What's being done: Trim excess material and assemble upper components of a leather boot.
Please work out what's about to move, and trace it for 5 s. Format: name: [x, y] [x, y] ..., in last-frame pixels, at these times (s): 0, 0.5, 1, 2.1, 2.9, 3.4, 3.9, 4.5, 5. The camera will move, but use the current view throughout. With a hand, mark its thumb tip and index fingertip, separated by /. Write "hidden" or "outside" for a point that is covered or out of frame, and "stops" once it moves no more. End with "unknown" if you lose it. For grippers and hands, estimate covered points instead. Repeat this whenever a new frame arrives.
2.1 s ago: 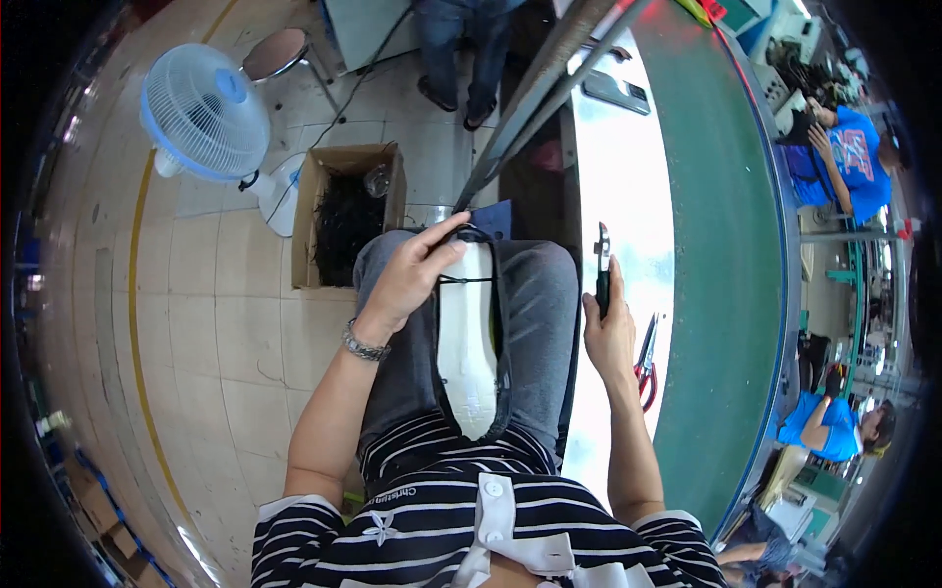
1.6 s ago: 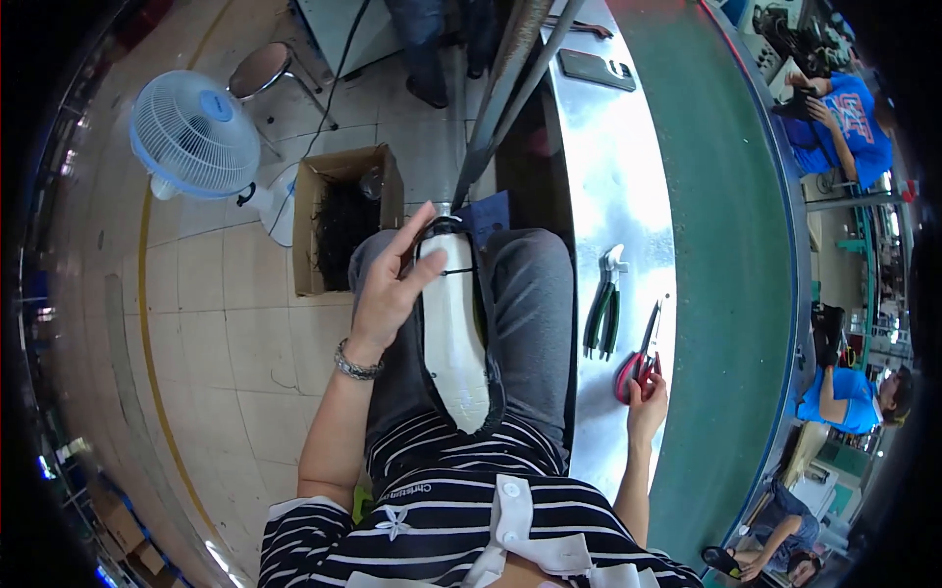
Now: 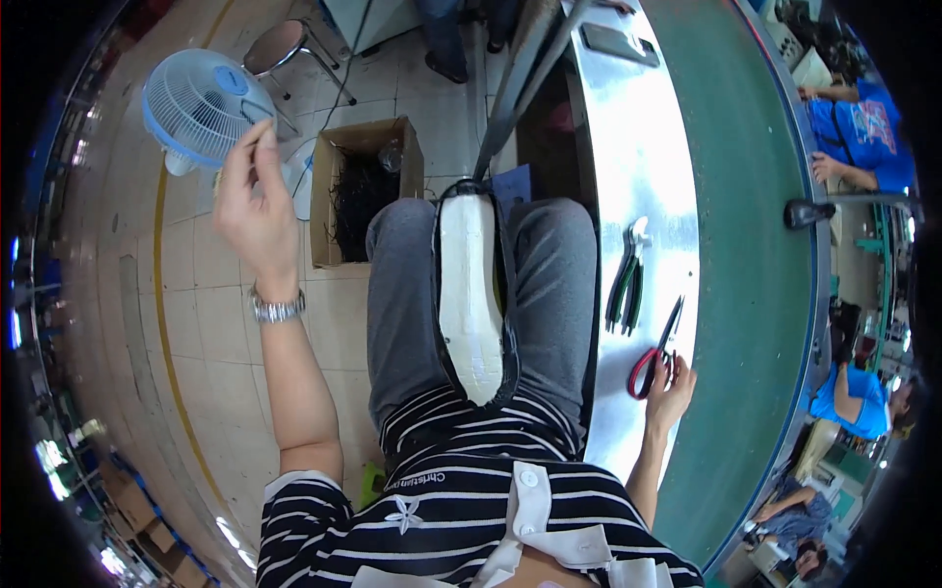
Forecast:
black leather boot with white insole: [475, 297] [516, 291] [562, 217] [553, 224] [551, 219] [553, 217] [541, 214] [536, 214] [549, 222]
green-handled lasting pliers: [629, 276] [625, 268] [643, 317] [607, 254] [617, 254] [620, 215] [638, 201] [628, 206] [585, 276]
left hand: [274, 144]/[256, 122] [542, 282]/[551, 236] [593, 189]/[591, 175] [550, 258]/[576, 200] [561, 257]/[586, 181] [575, 260]/[600, 196] [576, 257]/[581, 200] [578, 257]/[582, 206] [535, 214]/[538, 180]
right hand: [659, 365]/[677, 356] [619, 270]/[645, 254] [640, 320]/[654, 288] [614, 282]/[621, 235] [617, 276]/[628, 222] [638, 224]/[652, 177] [628, 235]/[650, 175] [620, 239]/[641, 182] [575, 283]/[571, 240]

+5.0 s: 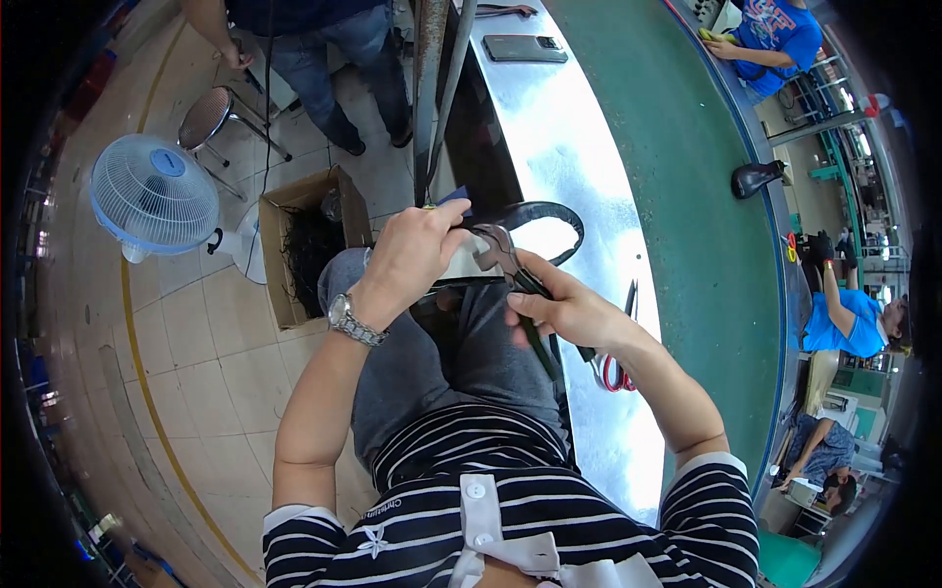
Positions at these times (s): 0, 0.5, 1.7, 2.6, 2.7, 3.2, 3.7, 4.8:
black leather boot with white insole: [478, 250] [478, 247] [468, 243] [446, 317] [417, 333] [404, 337] [418, 332] [413, 337]
green-handled lasting pliers: [527, 291] [524, 226] [462, 233] [519, 301] [489, 305] [425, 354] [425, 369] [382, 281]
left hand: [463, 245]/[461, 210] [455, 274]/[465, 230] [424, 282]/[422, 233] [420, 345]/[361, 270] [412, 364]/[369, 307] [368, 362]/[371, 350] [388, 365]/[387, 326] [397, 321]/[398, 278]
right hand: [513, 304]/[504, 261] [527, 270]/[526, 204] [471, 284]/[478, 206] [524, 313]/[513, 251] [496, 340]/[485, 267] [459, 380]/[416, 321] [457, 389]/[409, 346] [421, 295]/[365, 251]

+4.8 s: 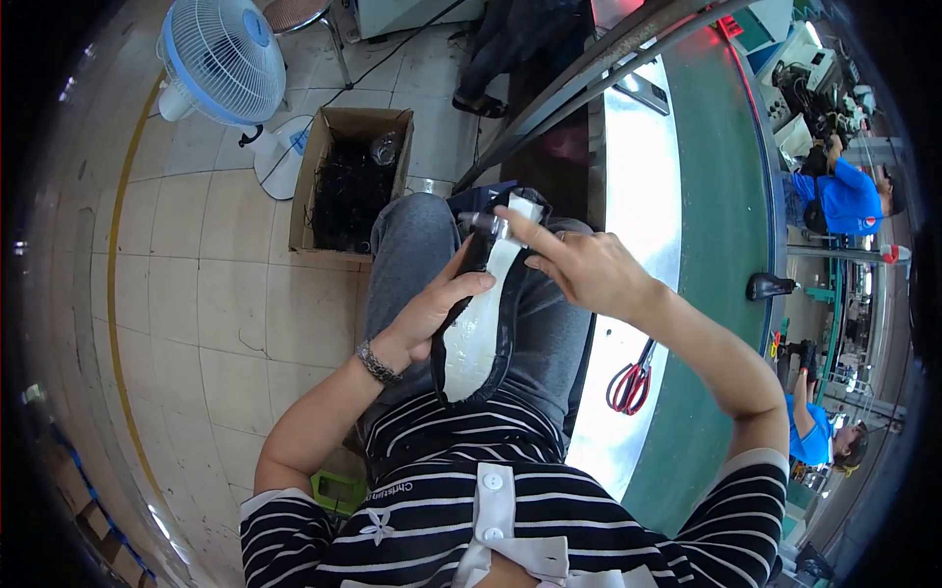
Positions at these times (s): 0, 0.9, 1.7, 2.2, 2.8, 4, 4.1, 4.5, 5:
black leather boot with white insole: [486, 301] [484, 298] [490, 293] [487, 294] [479, 290] [488, 261] [482, 262] [486, 270] [670, 315]
green-handled lasting pliers: [503, 234] [490, 287] [459, 328] [453, 321] [467, 386] [613, 303] [613, 299] [614, 315] [614, 315]
left hand: [489, 278]/[481, 240] [478, 311]/[468, 255] [465, 340]/[457, 285] [454, 330]/[448, 287] [456, 394]/[463, 362] [486, 346]/[464, 202] [483, 351]/[463, 208] [498, 355]/[505, 298] [500, 315]/[502, 252]
right hand: [532, 262]/[505, 199] [520, 315]/[483, 255] [527, 343]/[461, 294] [512, 350]/[455, 307] [493, 397]/[431, 396] [608, 322]/[623, 292] [605, 325]/[621, 294] [520, 392]/[562, 299] [678, 341]/[692, 338]

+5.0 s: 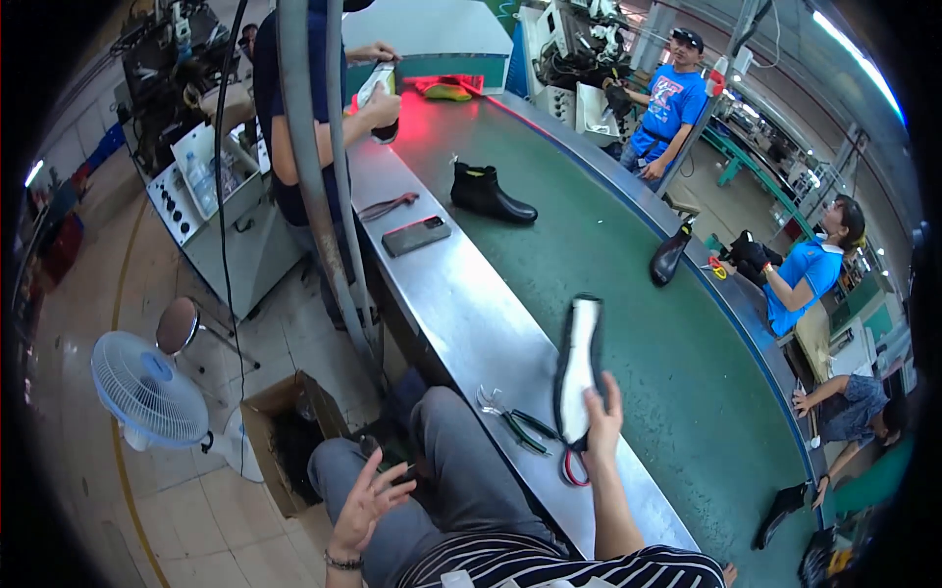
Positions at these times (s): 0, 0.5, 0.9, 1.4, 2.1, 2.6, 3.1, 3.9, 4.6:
black leather boot with white insole: [580, 370] [666, 361] stops
black leather boot with white insole: [489, 197] [489, 197] [489, 197] [499, 202] [515, 216] [455, 425] [395, 472] [361, 509] [403, 483]
green-handled lasting pliers: [515, 420] [515, 420] [515, 420] [515, 420] [515, 420] [515, 420] [515, 420] [508, 411] [408, 445]
thin black strip: hidden hidden hidden hidden hidden hidden hidden [332, 487] [376, 450]
left hand: [380, 502]/[376, 454] [391, 504]/[401, 479] [378, 493]/[399, 473] [382, 481]/[401, 474] [399, 497]/[409, 479] [445, 503]/[402, 388] [422, 526]/[363, 446] [346, 516]/[355, 505] [354, 426]/[347, 402]
right hand: [584, 396]/[602, 376] [586, 340]/[590, 326] [514, 257]/[510, 247] [460, 185]/[475, 169] [529, 179]/[535, 192] [460, 282]/[457, 308] [354, 389]/[368, 411] [518, 427]/[517, 399] [405, 447]/[397, 420]

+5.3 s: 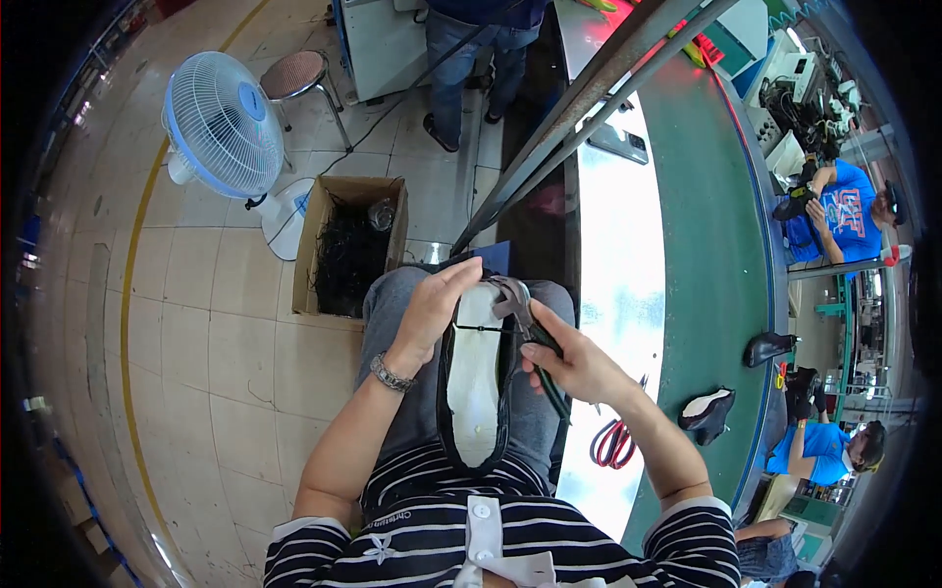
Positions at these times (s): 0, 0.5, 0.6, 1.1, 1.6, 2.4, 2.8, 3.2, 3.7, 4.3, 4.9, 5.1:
black leather boot with white insole: [475, 375] [478, 367] [474, 367] [475, 369] [473, 370] [470, 373] [470, 373] [470, 373] [470, 373] [470, 384] [543, 295] [540, 285]
green-handled lasting pliers: [533, 338] [513, 296] [506, 288] [510, 269] [615, 336] [603, 375] [603, 375] [603, 375] [603, 375] [612, 375] [626, 408] [621, 383]
red-handled scissors: [615, 437] [615, 437] [615, 437] [615, 437] [615, 437] [587, 435] [516, 422] [608, 343] [624, 317] [633, 320] stops
thin black strip: [477, 328] [481, 324] [477, 323] [482, 320] [480, 320] [484, 322] [486, 324] [454, 285] hidden hidden hidden hidden
left hand: [477, 276]/[486, 262] [481, 279]/[483, 263] [475, 278]/[477, 261] [478, 287]/[482, 259] [466, 300]/[466, 256] [471, 314]/[463, 316] [473, 320]/[469, 320] [465, 294]/[453, 307] unknown
right hand: [526, 348]/[524, 297] [525, 315]/[527, 253] [525, 320]/[516, 258] [518, 308]/[516, 242] [596, 356]/[624, 325] [598, 452]/[562, 433] [527, 418]/[491, 448] [598, 360]/[611, 354] [617, 344]/[626, 336] [601, 384]/[622, 371] [614, 403]/[610, 383] [611, 383]/[620, 342]

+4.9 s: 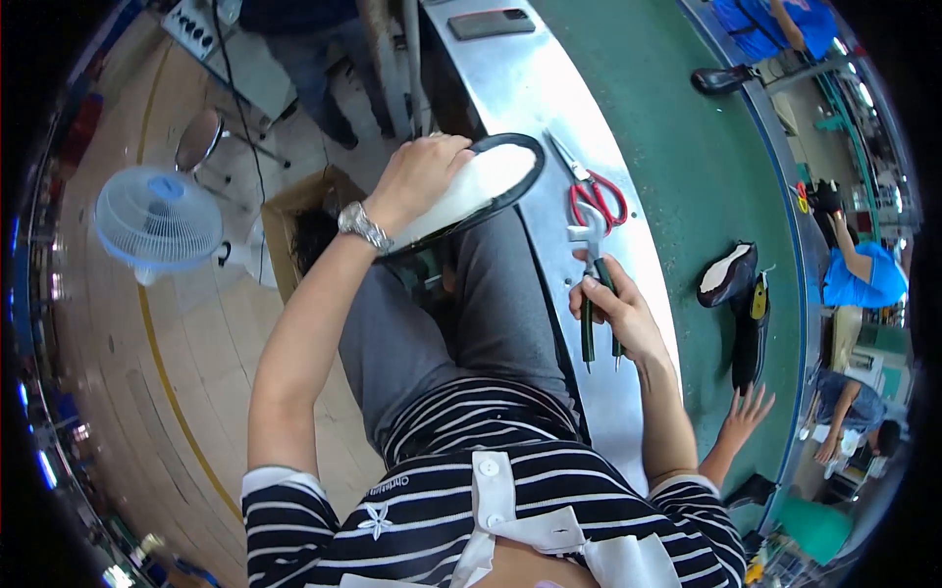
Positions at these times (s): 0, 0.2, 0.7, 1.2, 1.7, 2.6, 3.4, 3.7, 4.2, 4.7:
black leather boot with white insole: [456, 198] [455, 191] [454, 223] [455, 218] [458, 210] [455, 207] [455, 201] [452, 201] [452, 203] [448, 208]
green-handled lasting pliers: [595, 279] [566, 252] [540, 234] [530, 208] [496, 186] [437, 183] [415, 202] [402, 205] [384, 195] [559, 231]
left hand: [476, 159]/[467, 154] [460, 127]/[442, 142] [475, 256]/[459, 168] [476, 252]/[470, 191] [481, 244]/[471, 191] [443, 235]/[436, 198] [409, 251]/[399, 190] [409, 254]/[391, 198] [403, 256]/[352, 185] [496, 236]/[482, 151]
right hand: [585, 279]/[577, 259] [561, 257]/[561, 209] [522, 245]/[513, 202] [546, 239]/[533, 185] [514, 217]/[505, 159] [492, 218]/[453, 143] [460, 233]/[421, 158] [448, 243]/[412, 164] [426, 242]/[391, 155] [556, 239]/[563, 165]

